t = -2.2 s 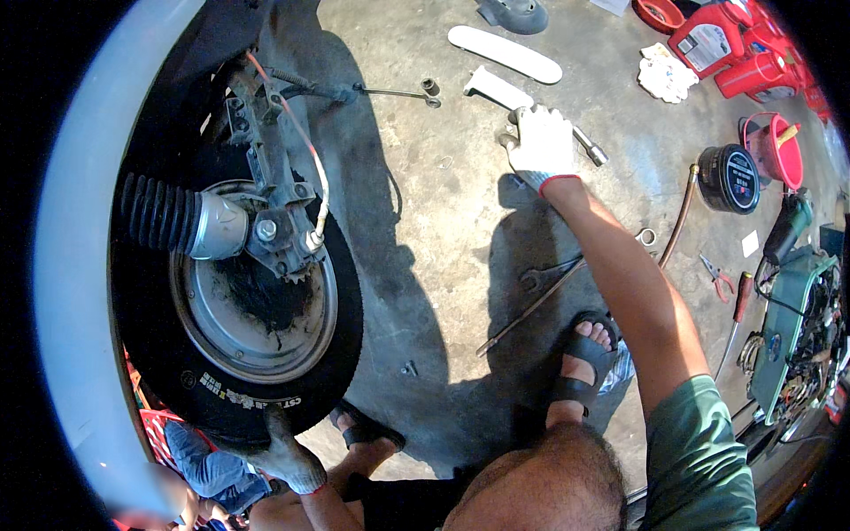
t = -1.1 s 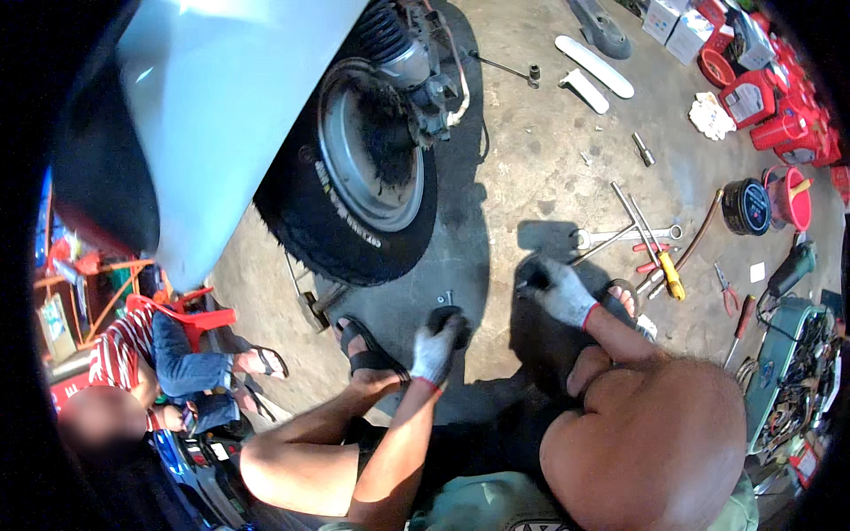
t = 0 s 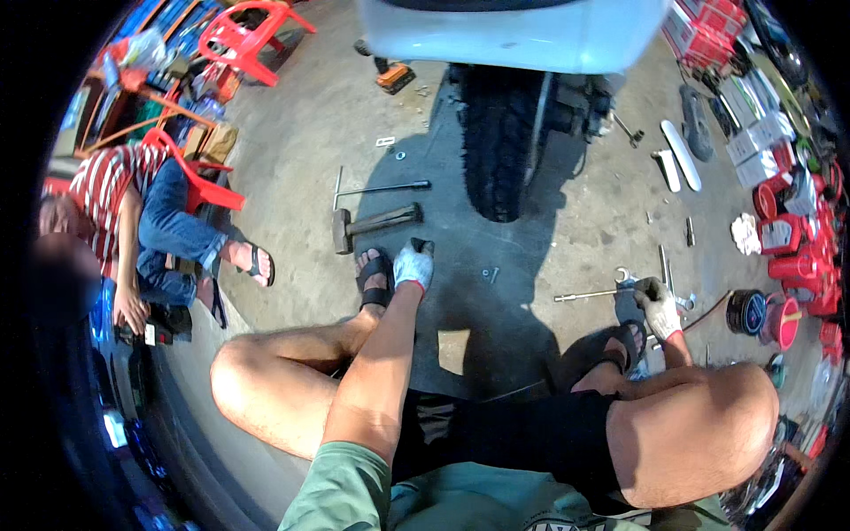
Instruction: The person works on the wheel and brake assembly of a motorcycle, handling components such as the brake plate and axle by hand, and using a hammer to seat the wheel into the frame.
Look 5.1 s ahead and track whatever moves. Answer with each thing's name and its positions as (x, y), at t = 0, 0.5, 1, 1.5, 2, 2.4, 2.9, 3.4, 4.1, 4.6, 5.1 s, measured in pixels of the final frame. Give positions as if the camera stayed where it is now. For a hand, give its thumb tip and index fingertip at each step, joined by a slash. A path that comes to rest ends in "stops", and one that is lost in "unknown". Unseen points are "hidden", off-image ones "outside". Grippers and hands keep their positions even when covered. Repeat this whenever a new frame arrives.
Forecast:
long steel T-handle socket wrench: (600, 293) (600, 293) (600, 293) (623, 289) (648, 262) (633, 265) (621, 258) (631, 253) (616, 256) stops
left hand: (429, 244)/(424, 247) (445, 249)/(443, 255) (493, 270)/(487, 274) (553, 272)/(548, 282) (565, 211)/(566, 219) (562, 179)/(569, 188) (565, 179)/(571, 186) (585, 147)/(589, 151) (584, 136)/(594, 125) (586, 138)/(584, 144) (591, 143)/(585, 150)
right hand: (638, 292)/(639, 291) (690, 322)/(694, 315) (642, 313)/(652, 294) (662, 300)/(657, 289) (673, 313)/(674, 294) (683, 309)/(679, 304) (675, 300)/(671, 303) (661, 309)/(658, 308) (648, 312)/(644, 308) stops

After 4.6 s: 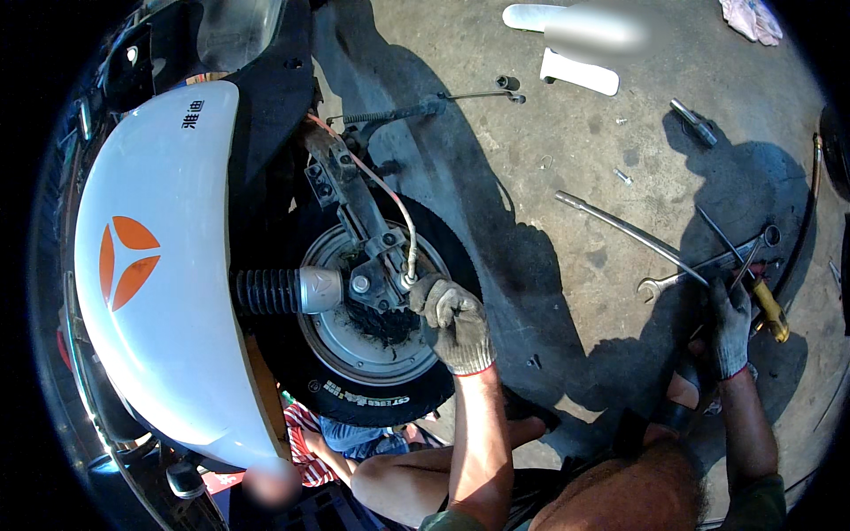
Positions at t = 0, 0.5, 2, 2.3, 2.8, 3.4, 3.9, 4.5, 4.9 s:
long steel T-handle socket wrench: (637, 235) (642, 235) (592, 258) (547, 204) (529, 201) (529, 210) (522, 197) (527, 198) (531, 189)
small steel bolt: hidden hidden (424, 264) (382, 258) hidden hidden hidden hidden hidden
left hand: (412, 292)/(413, 308) (419, 293)/(419, 312) (434, 274)/(442, 253) (434, 257)/(430, 239) (445, 260)/(436, 247) (560, 209)/(565, 169) (538, 171)/(579, 158) (591, 164)/(628, 161) (575, 161)/(616, 160)
right hand: (716, 285)/(714, 274) (718, 285)/(716, 272) (729, 252)/(724, 229) (676, 153)/(663, 143) (631, 143)/(624, 134) (634, 161)/(629, 162) (691, 144)/(633, 82) (707, 153)/(670, 93) (699, 122)/(696, 106)

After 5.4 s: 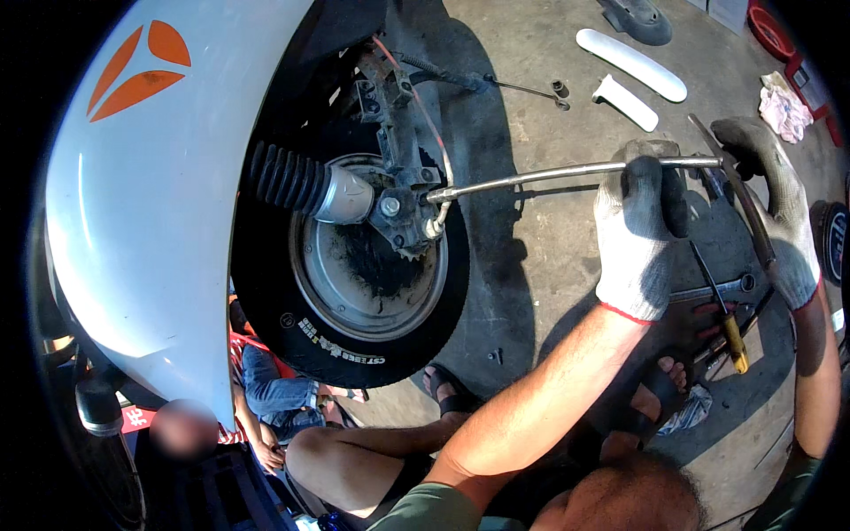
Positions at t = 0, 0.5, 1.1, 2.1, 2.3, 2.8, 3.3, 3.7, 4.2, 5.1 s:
long steel T-handle socket wrench: (582, 170) (587, 151) (579, 148) (579, 146) (557, 155) (552, 161) (565, 178) (568, 166) (571, 168) (575, 164)
left hand: (647, 158)/(666, 169) (633, 125)/(661, 158) (620, 120)/(649, 129) (616, 117)/(657, 127) (591, 129)/(624, 152) (583, 134)/(623, 137) (612, 167)/(626, 183) (578, 142)/(618, 165) (589, 148)/(616, 174) (576, 146)/(602, 149)
right hand: (735, 168)/(732, 141) (743, 156)/(736, 118) (720, 137)/(707, 89) (717, 151)/(690, 104) (695, 152)/(674, 99) (682, 134)/(678, 99) (705, 177)/(691, 154) (742, 132)/(728, 75) (727, 153)/(721, 107) (738, 138)/(727, 98)

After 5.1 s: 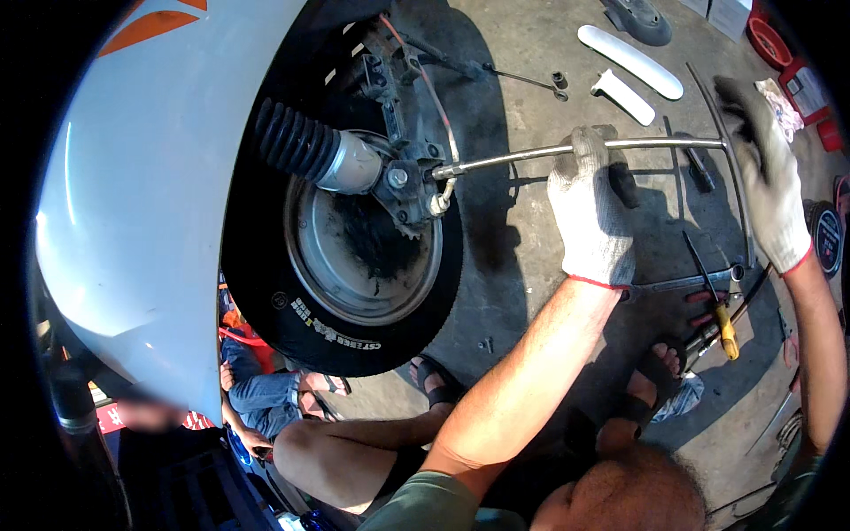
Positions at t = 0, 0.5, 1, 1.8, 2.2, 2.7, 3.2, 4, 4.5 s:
long steel T-handle socket wrench: (582, 147) (579, 150) (576, 142) (574, 142) (564, 149) (578, 146) (582, 148) (586, 147) (589, 137)
left hand: (583, 130)/(606, 135) (573, 134)/(602, 141) (566, 126)/(593, 130) (551, 130)/(581, 134) (531, 138)/(561, 141) (535, 136)/(566, 138) (536, 136)/(570, 141) (400, 341)/(411, 335) (396, 318)/(403, 314)
right hand: (737, 132)/(728, 95) (709, 130)/(701, 161) (711, 110)/(699, 124) (713, 138)/(705, 141) (705, 140)/(701, 119) (736, 137)/(726, 103) (725, 148)/(703, 106) (695, 143)/(686, 140) (710, 133)/(702, 136)

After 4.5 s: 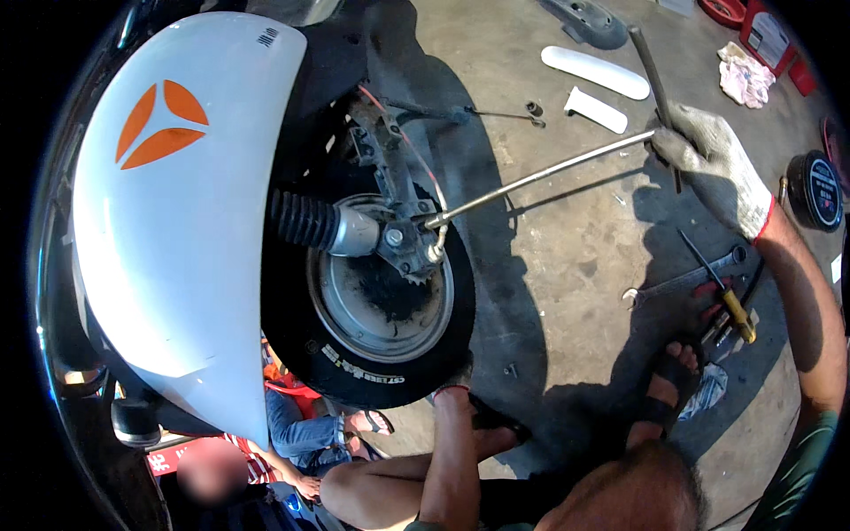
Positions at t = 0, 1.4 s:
left hand: (426, 355)/(432, 350) (485, 355)/(493, 353)
right hand: (657, 135)/(656, 139) (648, 152)/(652, 160)

